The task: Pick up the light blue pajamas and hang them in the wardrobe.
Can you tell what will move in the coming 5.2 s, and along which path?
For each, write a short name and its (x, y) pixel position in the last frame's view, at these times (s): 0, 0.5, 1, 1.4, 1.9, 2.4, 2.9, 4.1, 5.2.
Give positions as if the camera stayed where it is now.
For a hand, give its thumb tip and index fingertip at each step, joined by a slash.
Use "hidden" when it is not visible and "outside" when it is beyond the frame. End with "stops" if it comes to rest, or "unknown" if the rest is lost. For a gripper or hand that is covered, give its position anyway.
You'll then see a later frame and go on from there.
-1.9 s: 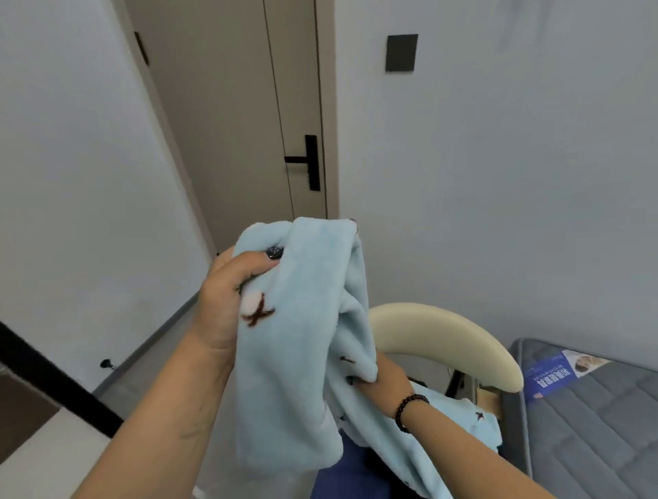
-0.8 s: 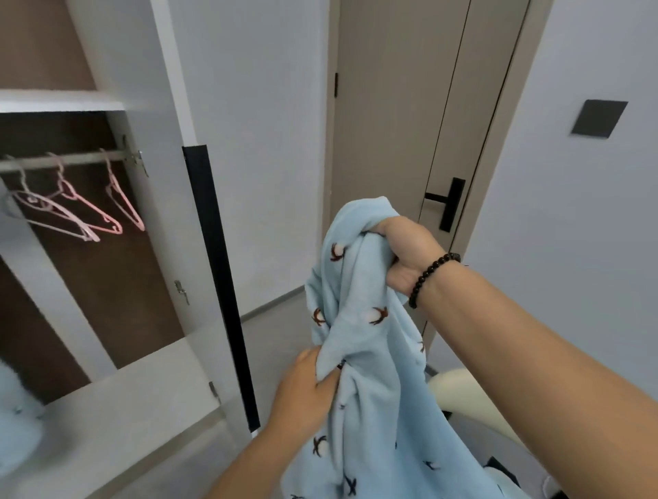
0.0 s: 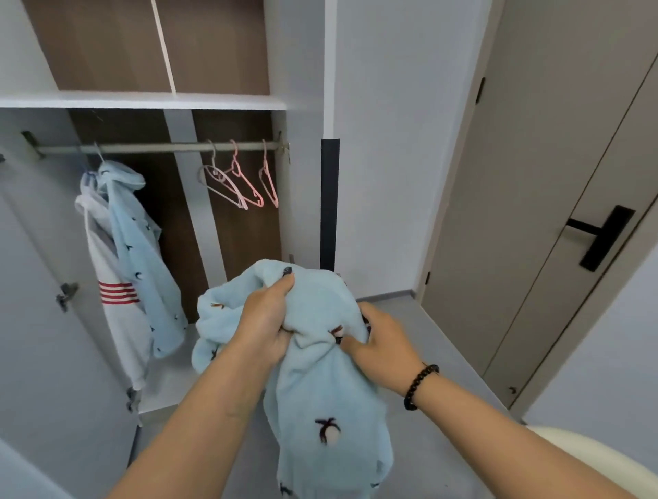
light blue pajama pants: (319, 370) (229, 339) (126, 336) (76, 330) (133, 258) (204, 246) (201, 235) (180, 230) (164, 221)
pale pink plastic hanger: (223, 185) (223, 185) (223, 185) (223, 185) (223, 185) (223, 185) (223, 185) (211, 196) (223, 215)
left hand: (297, 270)/(305, 279) (200, 296)/(208, 280) (106, 260)/(105, 265) (99, 262)/(94, 263) (126, 226)/(123, 223) (131, 260)/(133, 257) (173, 205)/(172, 207) (156, 193)/(157, 199) (151, 183)/(155, 186)
right hand: (341, 333)/(340, 319) (269, 285)/(267, 285) (151, 282)/(149, 285) (93, 274)/(96, 247) (149, 194)/(141, 194) (251, 168)/(247, 168) (234, 183)/(236, 189) (238, 206)/(240, 206) (254, 221)/(257, 219)

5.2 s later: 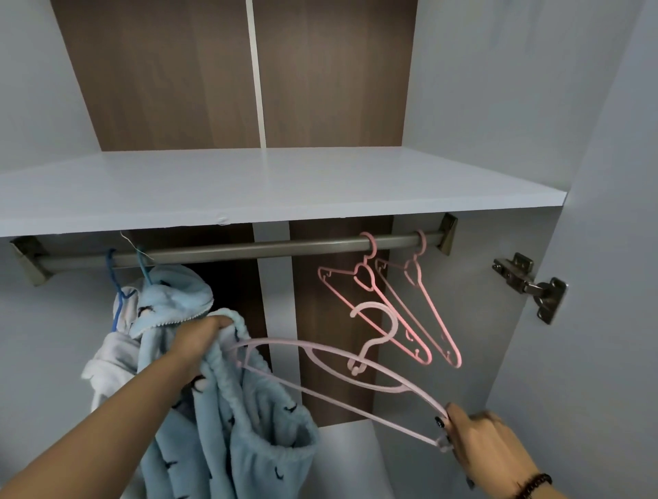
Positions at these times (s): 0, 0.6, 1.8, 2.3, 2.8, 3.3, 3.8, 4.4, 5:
light blue pajama pants: (252, 422) (285, 429) (251, 433) (264, 449) (304, 428) (317, 434) (335, 418) (344, 429) (349, 422)
pale pink plastic hanger: (350, 376) (347, 379) (276, 300) (221, 341) (259, 349) (305, 345) (339, 329) (352, 345) (327, 328)
left hand: (229, 328)/(238, 336) (286, 334)/(278, 338) (244, 306)/(250, 309) (186, 343)/(181, 352) (228, 358)/(223, 355) (281, 342)/(275, 341) (240, 334)/(241, 336) (257, 328)/(261, 328) (186, 344)/(190, 320)
right hand: (437, 427)/(435, 414) (403, 405)/(402, 400) (313, 388)/(296, 387) (368, 426)/(376, 425) (367, 335)/(366, 317) (323, 333)/(331, 332) (366, 320)/(370, 329) (350, 336)/(358, 351) (331, 320)/(331, 332)

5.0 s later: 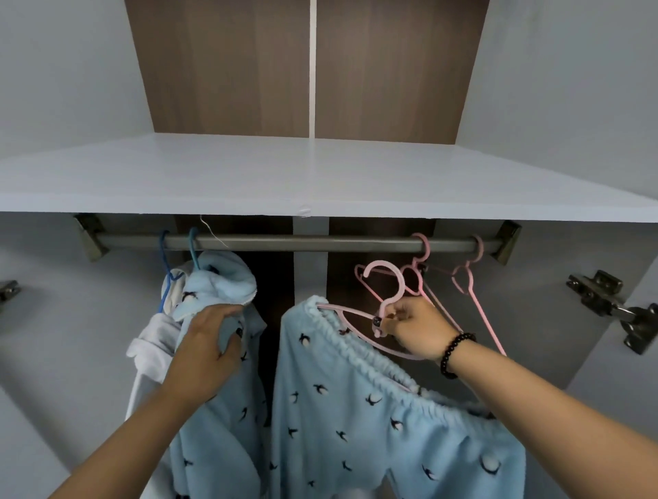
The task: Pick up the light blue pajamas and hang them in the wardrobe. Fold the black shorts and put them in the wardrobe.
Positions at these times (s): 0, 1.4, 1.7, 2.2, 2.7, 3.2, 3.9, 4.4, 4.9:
light blue pajama pants: (380, 427) (256, 420) (258, 429) (260, 444) (260, 444) (260, 444) (260, 444) hidden hidden
pale pink plastic hanger: (378, 331) (230, 307) (235, 309) (234, 312) (234, 312) (234, 312) hidden hidden hidden
left hand: (235, 333)/(240, 309) (141, 349)/(143, 346) (149, 342)/(150, 347) (179, 398)/(179, 391) outside outside unknown
right hand: (383, 324)/(384, 336) (233, 286)/(218, 280) (230, 288)/(228, 277) (259, 372)/(245, 358) outside outside unknown

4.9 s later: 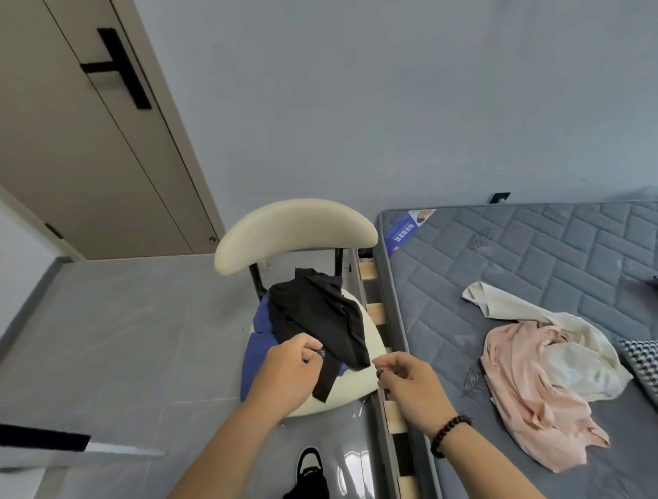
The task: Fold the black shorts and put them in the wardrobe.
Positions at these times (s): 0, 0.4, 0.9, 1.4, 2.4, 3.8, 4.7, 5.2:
pink and white garment: (547, 372) (547, 372) (547, 372) (547, 372) (547, 372) (491, 280) (442, 257) (442, 257)
left hand: (314, 354)/(325, 348) (292, 288)/(300, 285) (288, 309)/(293, 306) (305, 333)/(310, 327) (480, 389)/(486, 383) (465, 332)/(470, 328) (346, 356)/(351, 347) (297, 340)/(289, 341)
right hand: (382, 376)/(371, 365) (346, 303)/(338, 294) (323, 309)/(316, 305) (331, 323)/(323, 321) (489, 376)/(484, 356) (535, 227)/(532, 222) (373, 332)/(362, 309) (343, 341)/(340, 339)

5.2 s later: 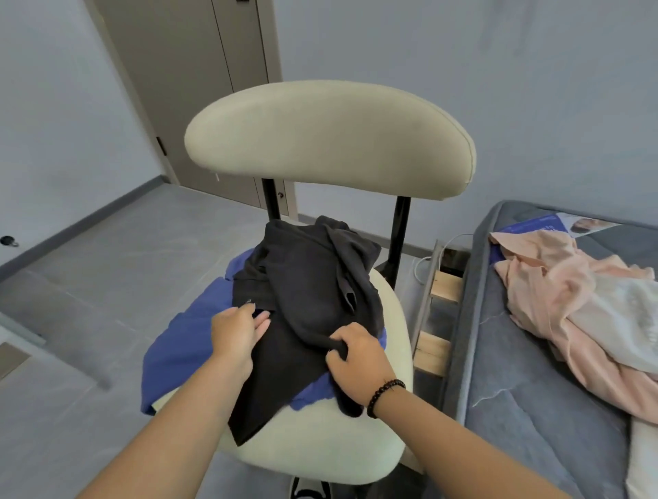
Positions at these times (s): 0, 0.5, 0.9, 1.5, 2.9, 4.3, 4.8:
black shorts with yellow print: (306, 303) (337, 302) (420, 330) outside outside outside outside
left hand: (254, 306)/(248, 305) (299, 250)/(290, 244) (481, 218)/(506, 189) unknown
right hand: (330, 349)/(328, 344) (460, 316)/(448, 310) (541, 320)/(557, 233) unknown

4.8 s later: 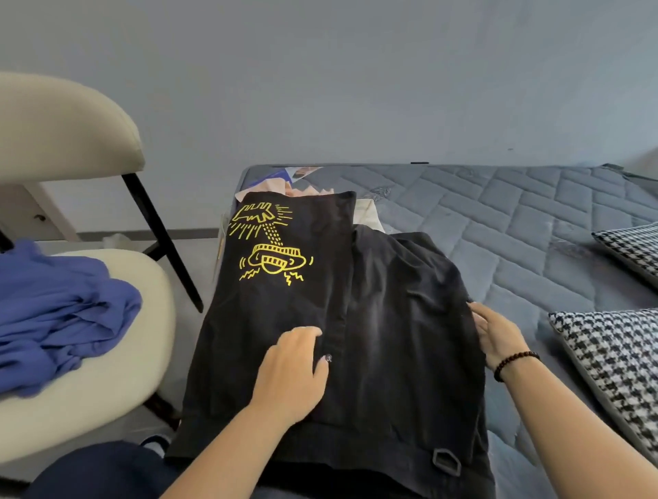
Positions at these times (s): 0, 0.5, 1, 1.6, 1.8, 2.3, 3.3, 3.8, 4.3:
black shorts with yellow print: (344, 345) (336, 324) (347, 322) (338, 340) (340, 335) (333, 329) (266, 323) (271, 316) (272, 308)
left hand: (325, 347)/(320, 321) (339, 382)/(333, 342) (338, 379)/(335, 338) (397, 433)/(385, 387) outside/(453, 452) (411, 397)/(417, 386) (176, 409)/(177, 415) (200, 360)/(191, 371) (208, 345)/(198, 365)
right hand: (463, 304)/(454, 306) (410, 245)/(422, 260) (469, 211)/(467, 213) (448, 326)/(452, 330) (453, 335)/(455, 339) (454, 305)/(460, 315) (267, 271)/(271, 248) (256, 225)/(252, 197) (271, 188)/(276, 182)

